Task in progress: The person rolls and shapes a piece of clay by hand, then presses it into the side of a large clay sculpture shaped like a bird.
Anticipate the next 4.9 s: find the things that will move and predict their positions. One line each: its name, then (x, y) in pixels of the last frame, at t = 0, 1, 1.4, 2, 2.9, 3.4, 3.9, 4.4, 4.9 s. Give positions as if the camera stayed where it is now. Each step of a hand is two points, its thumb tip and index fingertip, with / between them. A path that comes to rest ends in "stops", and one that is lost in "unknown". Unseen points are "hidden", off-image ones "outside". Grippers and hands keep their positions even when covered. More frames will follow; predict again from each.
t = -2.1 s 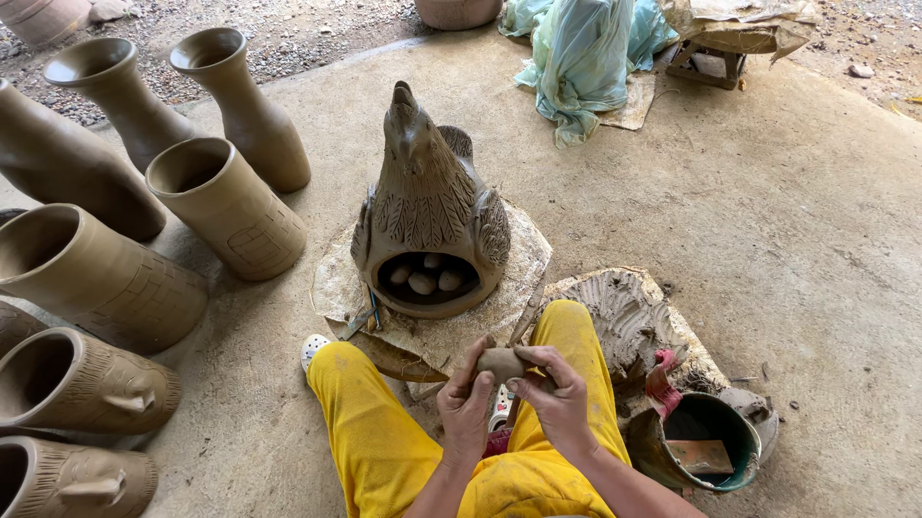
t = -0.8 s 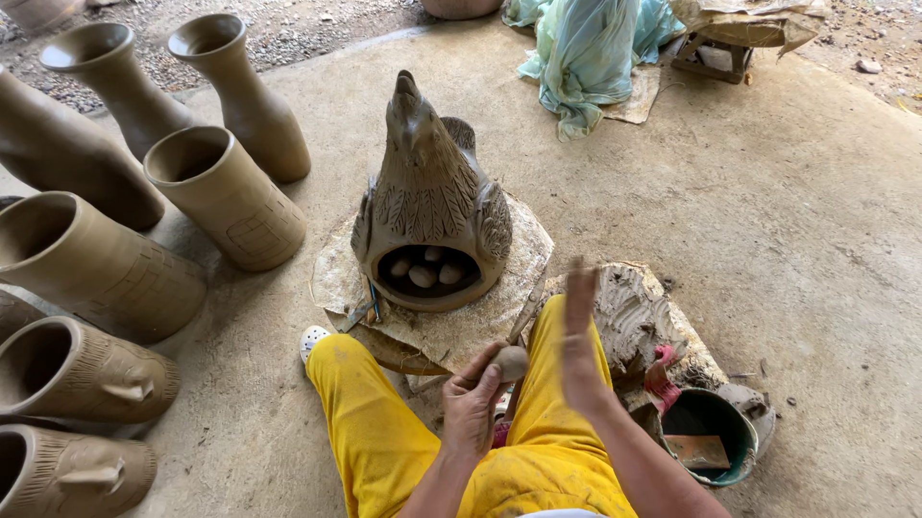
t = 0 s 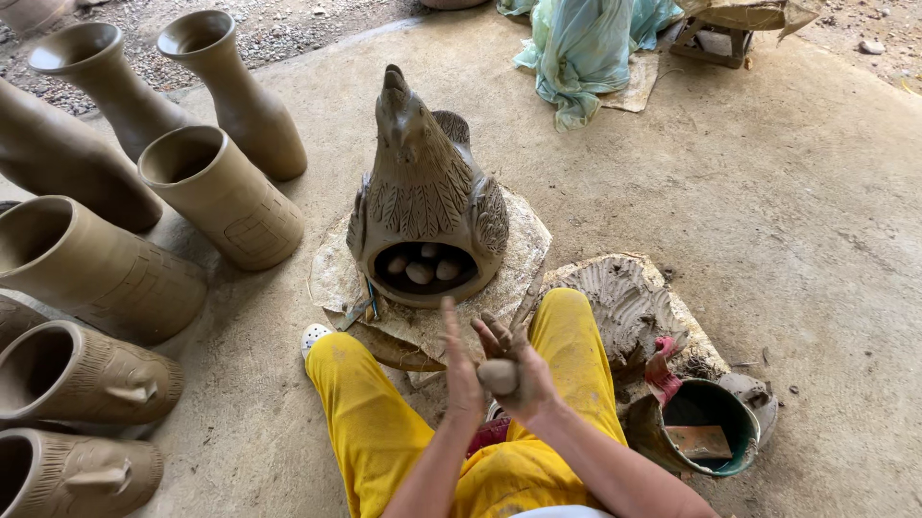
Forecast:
egg-shaped clay piece: (497, 376) (513, 380) (491, 398) hidden hidden hidden hidden (458, 278) (458, 278)
egg-shaped clay piece: hidden hidden hidden hidden hidden hidden (639, 312) (508, 398) (548, 426)
left hand: (440, 340)/(443, 305) (468, 356)/(488, 326) (446, 379)/(491, 365) (471, 277)/(458, 256) (461, 351)/(461, 335) (497, 354)/(497, 337) (500, 380)/(491, 351) (488, 368)/(508, 358) (521, 457)/(535, 365)
right hand: (525, 325)/(492, 314) (514, 322)/(513, 279) (499, 339)/(503, 300) (617, 353)/(631, 324) (570, 300)/(579, 282) (581, 315)/(576, 308) (625, 322)/(627, 308) (573, 379)/(568, 348) (578, 422)/(614, 340)

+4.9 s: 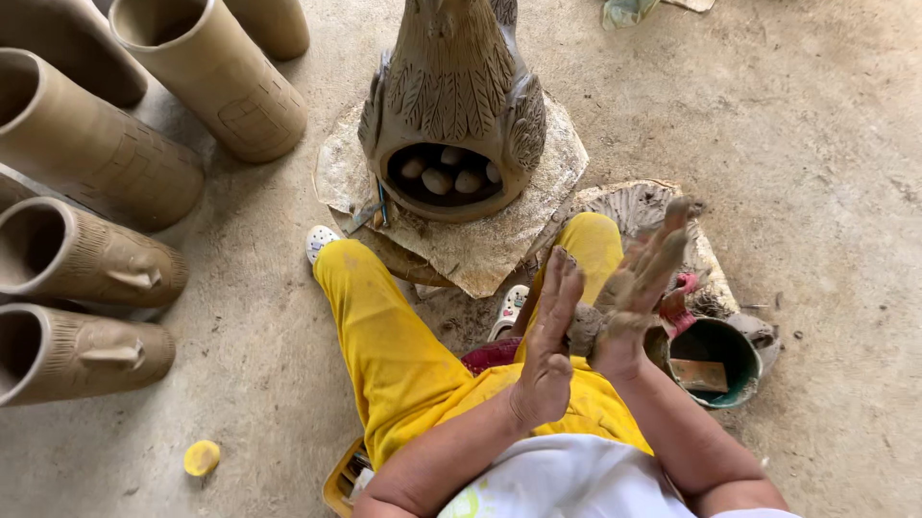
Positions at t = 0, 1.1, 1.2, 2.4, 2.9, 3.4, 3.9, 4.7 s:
egg-shaped clay piece: (583, 329) (594, 321) (579, 342) (539, 331) (558, 324) (559, 319) (595, 335) (532, 333)
left hand: (553, 355)/(575, 271) (589, 394)/(582, 270) (574, 390)/(577, 271) (489, 314)/(488, 229) (545, 322)/(518, 243) (545, 284)/(547, 249) (573, 351)/(560, 265) (507, 316)/(489, 238)
right hand: (615, 328)/(670, 250) (631, 315)/(619, 222) (615, 340)/(608, 246) (581, 378)/(594, 303) (569, 332)/(587, 266) (577, 349)/(612, 271) (619, 317)/(642, 243) (574, 367)/(583, 272)

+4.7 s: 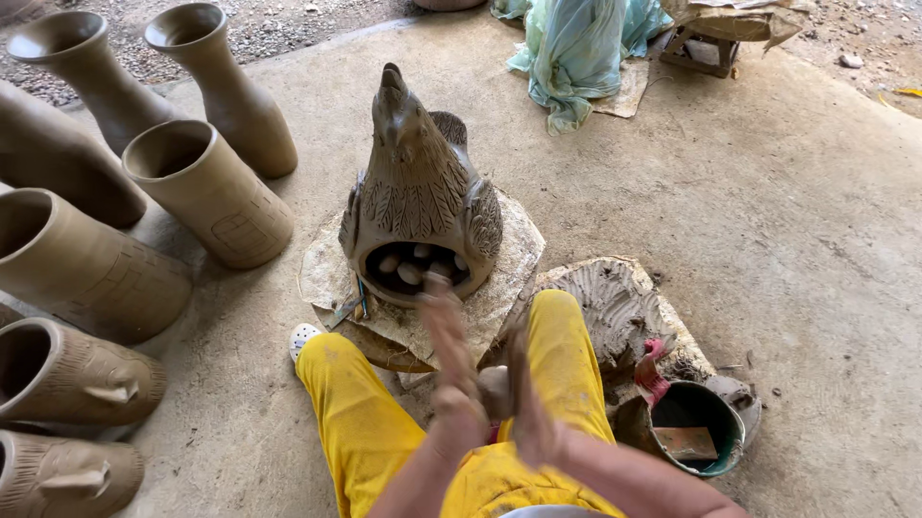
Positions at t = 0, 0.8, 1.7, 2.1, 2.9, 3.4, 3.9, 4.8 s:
egg-shaped clay piece: (496, 391) (509, 386) (517, 382) (514, 377) (472, 349) (448, 357) (484, 337) (494, 357)
left hand: (471, 377)/(451, 307) (466, 405)/(448, 314) (494, 424)/(473, 334) (479, 404)/(466, 329) (435, 361)/(429, 294) (393, 330)/(438, 289) (467, 351)/(465, 318) (487, 387)/(479, 346)
right hand: (537, 421)/(535, 329) (550, 382)/(542, 298) (560, 328)/(555, 266) (556, 328)/(547, 263) (497, 306)/(489, 252) (487, 357)/(492, 287) (492, 362)/(497, 316) (511, 358)/(493, 333)

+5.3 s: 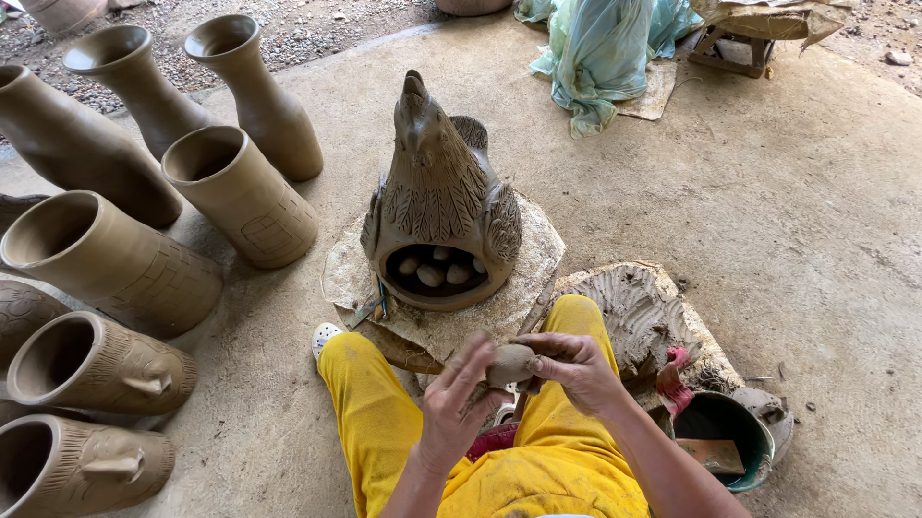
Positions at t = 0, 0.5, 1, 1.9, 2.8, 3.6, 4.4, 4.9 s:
egg-shaped clay piece: (509, 364) (513, 366) (516, 370) (520, 350) (498, 374) (509, 349) (524, 367) (508, 389)
left hand: (510, 397)/(490, 348) (513, 392)/(497, 347) (500, 395)/(495, 358) (454, 367)/(455, 292) (471, 363)/(484, 302) (521, 372)/(494, 326) (523, 384)/(509, 350) (457, 358)/(506, 319)
right hand: (535, 363)/(516, 343) (538, 366)/(521, 343) (540, 367)/(523, 346) (570, 320)/(543, 271) (540, 370)/(529, 300) (551, 314)/(503, 300) (553, 331)/(514, 311) (516, 366)/(529, 311)

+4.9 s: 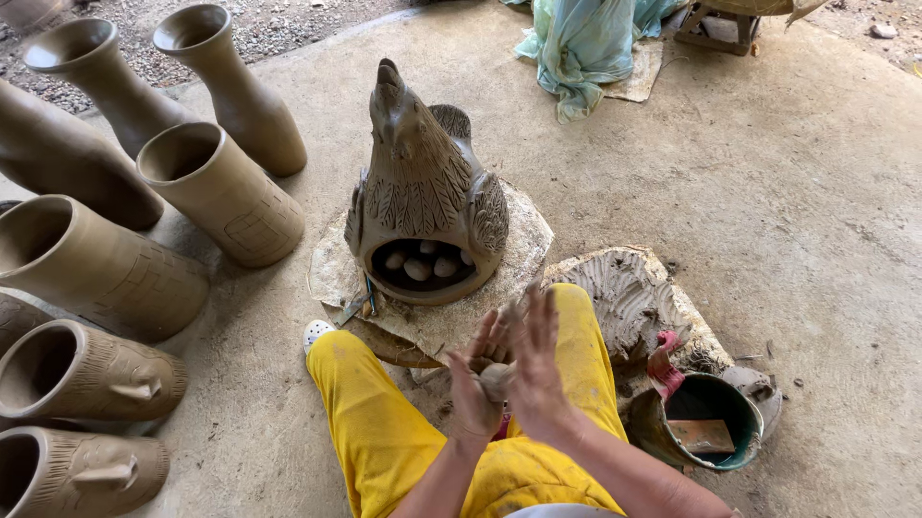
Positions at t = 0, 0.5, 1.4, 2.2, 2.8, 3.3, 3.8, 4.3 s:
egg-shaped clay piece: (497, 381) (501, 381) (507, 380) (484, 370) (504, 355) (504, 360) (504, 398) (447, 355)
left hand: (445, 352)/(494, 311) (443, 344)/(469, 306) (482, 365)/(473, 309) (433, 344)/(474, 311) (488, 368)/(480, 338) (498, 388)/(484, 346) (497, 420)/(473, 362) (443, 347)/(442, 333)
right hand: (504, 359)/(515, 303) (473, 360)/(484, 301) (519, 342)/(525, 294) (495, 389)/(496, 339) (514, 374)/(511, 331) (527, 358)/(511, 343) (524, 375)/(516, 387) (540, 379)/(528, 363)

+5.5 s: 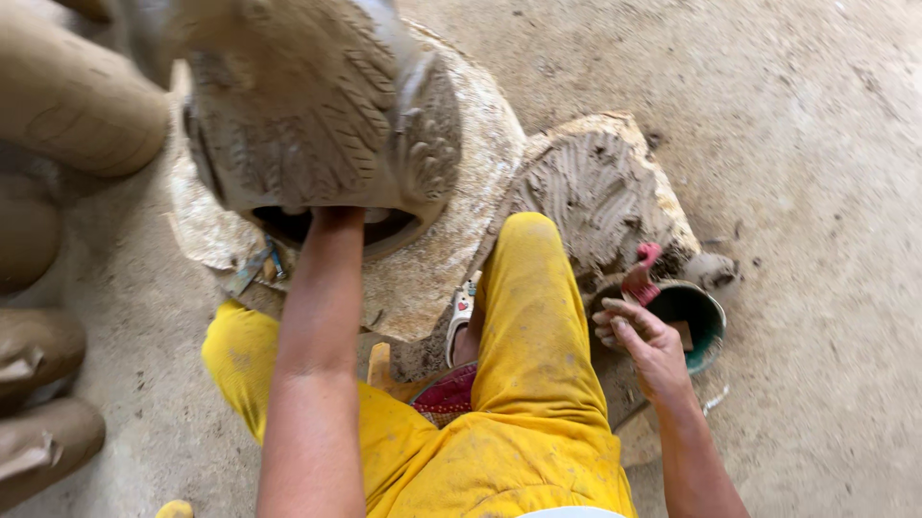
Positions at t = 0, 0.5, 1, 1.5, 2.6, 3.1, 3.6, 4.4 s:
rough clay lump: hidden hidden hidden hidden (502, 503) (550, 472) outside outside
left hand: (375, 120)/(359, 104) (373, 237)/(351, 216) (487, 297)/(479, 271) (509, 335)/(500, 307) outside/(448, 402) outside/(506, 463) outside/(470, 454) outside/(475, 448)
right hand: (618, 322)/(609, 303) (611, 231)/(618, 205) (583, 199)/(586, 191) (566, 273)/(570, 266) (556, 515)/(557, 400) (568, 380)/(530, 335) outside/(562, 392) outside/(534, 433)

